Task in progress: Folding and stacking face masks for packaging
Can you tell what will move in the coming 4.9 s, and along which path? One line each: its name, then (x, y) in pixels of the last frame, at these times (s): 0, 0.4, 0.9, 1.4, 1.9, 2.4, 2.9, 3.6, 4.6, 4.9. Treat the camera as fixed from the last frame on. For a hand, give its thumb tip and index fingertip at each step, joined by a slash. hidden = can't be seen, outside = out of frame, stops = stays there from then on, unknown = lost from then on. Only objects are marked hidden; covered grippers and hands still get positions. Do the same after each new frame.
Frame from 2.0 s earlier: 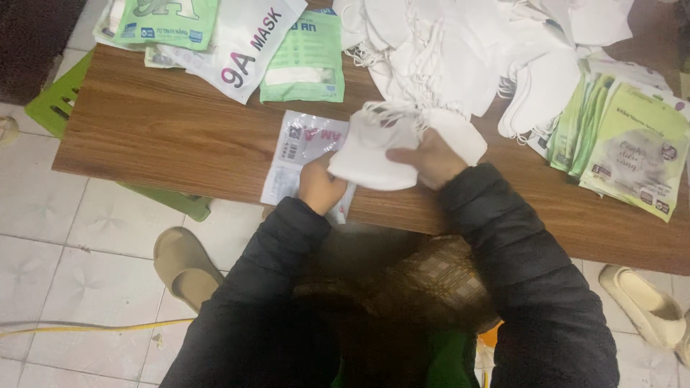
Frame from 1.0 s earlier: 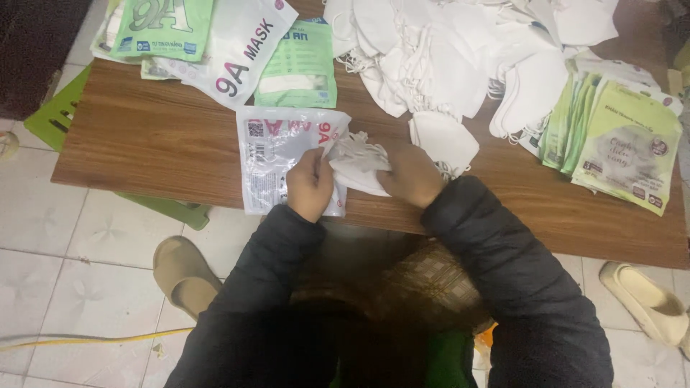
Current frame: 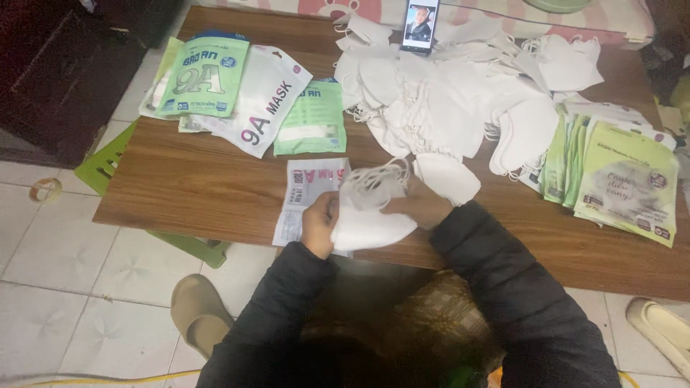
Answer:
white 9A mask pouch with red lettering: (310, 199) (316, 197) (314, 198) (315, 199) (314, 199) (318, 198) (314, 201) (312, 199) (295, 226) (283, 235)
bundle of folded white masks: (372, 211) (371, 221) (370, 221) (370, 222) (372, 217) (371, 217) (371, 211) (364, 208) (286, 220) (269, 224)
left hand: (337, 201)/(342, 197) (351, 206)/(348, 197) (353, 206)/(349, 198) (351, 206)/(350, 199) (338, 201)/(343, 196) (337, 199)/(343, 196) (342, 202)/(345, 198) (345, 210)/(337, 183) (297, 230)/(286, 223) (257, 240)/(251, 225)
right hand: (366, 204)/(364, 182) (379, 216)/(370, 203) (374, 216)/(366, 202) (375, 217)/(364, 202) (374, 209)/(366, 195) (366, 217)/(364, 189) (368, 205)/(373, 190) (362, 201)/(372, 186) (298, 221)/(288, 210) (286, 219)/(278, 207)

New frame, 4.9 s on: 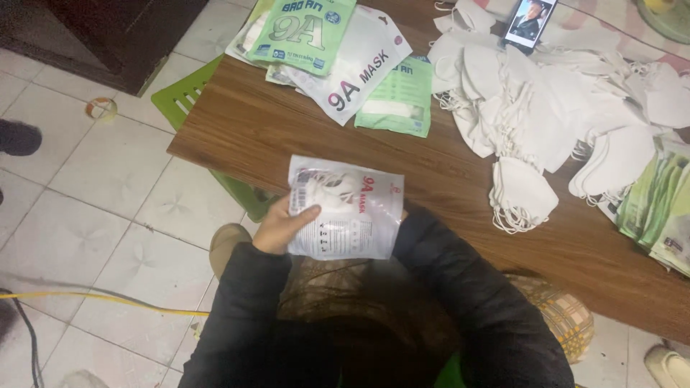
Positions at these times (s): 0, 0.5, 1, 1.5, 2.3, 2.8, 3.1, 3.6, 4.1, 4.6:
white 9A mask pouch with red lettering: (345, 208) (248, 149) (247, 122) stops
bundle of folded white masks: (334, 194) (231, 149) (227, 122) stops
stack of folded white masks: hidden hidden hidden (499, 191) (478, 203) (466, 210) (466, 212) (465, 214) (466, 214) (454, 215)
white folded mask: hidden hidden hidden hidden hidden (499, 186) (499, 186) (499, 186) (507, 188) (487, 199)
left hand: (326, 207)/(319, 191) (247, 197)/(234, 171) (354, 172)/(343, 152) (448, 184)/(453, 178) (451, 177)/(460, 174) (450, 180)/(457, 180) (447, 182)/(453, 183) (451, 184)/(457, 185) (453, 184)/(459, 184) (446, 181)/(452, 183)
right hand: (353, 192)/(345, 178) (477, 163)/(475, 155) (519, 191)/(537, 174) (499, 198)/(521, 184) (495, 191)/(497, 183) (502, 193)/(514, 179) (505, 192)/(518, 176) (507, 193)/(521, 175) (518, 182)/(527, 172) (490, 184)/(489, 180)

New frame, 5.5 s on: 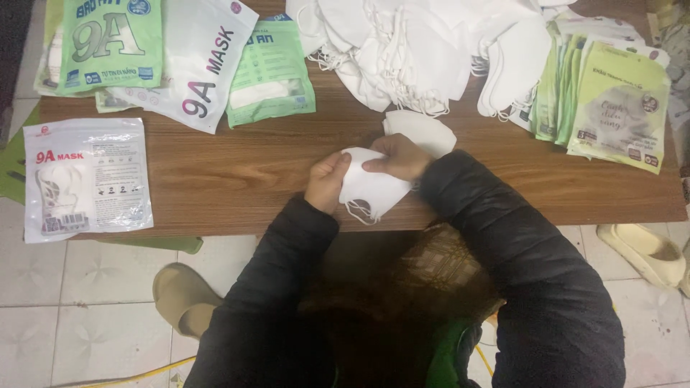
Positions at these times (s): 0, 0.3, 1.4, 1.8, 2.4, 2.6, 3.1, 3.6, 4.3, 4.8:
white folded mask: (420, 130) (420, 130) (412, 139) (402, 145) (375, 179) (374, 178) hidden hidden hidden hidden
white folded mask: hidden hidden hidden hidden (417, 132) (417, 132) (417, 132) (412, 135) (383, 174) (378, 178)
right hand: (361, 165)/(367, 162) (394, 129)/(397, 126) (417, 144)/(419, 132) (398, 125)/(397, 119) (369, 161)/(373, 157) (366, 161)/(370, 155) (411, 142)/(422, 120) (422, 124)/(422, 112) (379, 156)/(382, 149) (373, 156)/(376, 150)

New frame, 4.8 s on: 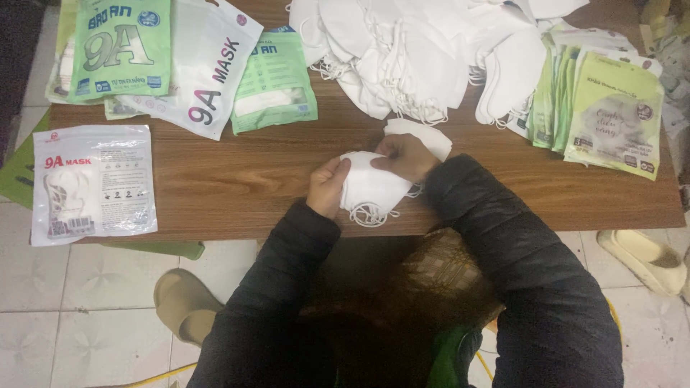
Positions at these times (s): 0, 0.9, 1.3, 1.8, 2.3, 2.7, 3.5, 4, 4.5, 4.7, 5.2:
white folded mask: (422, 136) (413, 144) (395, 147) (379, 174) (379, 175) (373, 176) (379, 186) hidden hidden hidden hidden
right hand: (372, 163)/(376, 157) (425, 130)/(424, 127) (403, 132)/(407, 122) (382, 158)/(385, 150) (391, 153)/(386, 138) (387, 163)/(377, 156) (380, 166)/(380, 161) (381, 162)/(381, 159) (423, 149)/(435, 128) (422, 147)/(436, 127) (428, 136)/(430, 123)

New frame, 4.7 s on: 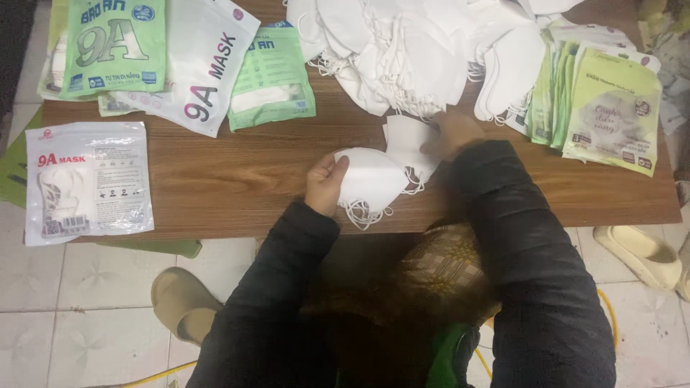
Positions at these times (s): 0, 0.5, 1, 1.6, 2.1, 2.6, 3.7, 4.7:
white folded mask: (410, 142) (410, 142) (386, 169) (373, 177) hidden hidden hidden hidden
white folded mask: hidden hidden hidden (408, 145) (408, 145) (427, 143) (431, 137) (379, 179)
right hand: (420, 145)/(434, 124) (426, 134)/(428, 121) (400, 155)/(404, 153) (412, 138)/(415, 132) (427, 140)/(430, 124) (455, 128)/(455, 119) (459, 115)/(463, 119) (381, 165)/(385, 163)

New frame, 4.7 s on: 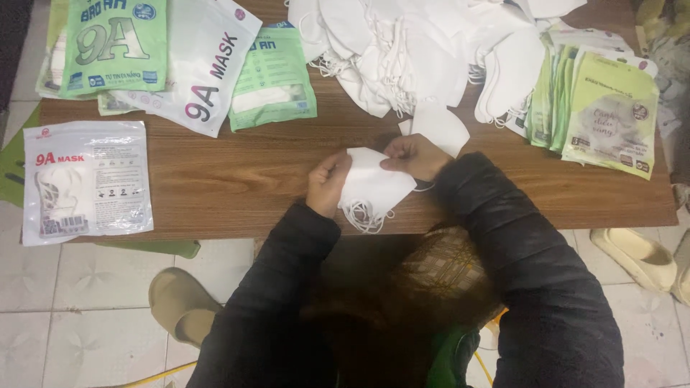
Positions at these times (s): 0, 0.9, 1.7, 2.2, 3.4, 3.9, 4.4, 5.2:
white folded mask: (440, 128) (431, 139) (378, 176) hidden hidden hidden hidden hidden
white folded mask: hidden hidden (433, 140) (427, 147) (372, 182) hidden hidden hidden
left hand: (351, 159)/(350, 152) (349, 160)/(350, 156) (350, 160)/(352, 156) (351, 158)/(353, 155) (340, 159)/(344, 157) (342, 161)/(345, 163) stops
right hand: (381, 167)/(385, 165) (443, 118)/(448, 109) (378, 158)/(380, 154) (424, 137)/(441, 113) (369, 157)/(367, 139) (394, 125)/(393, 115) (416, 130)/(418, 113) (410, 91)/(423, 56)

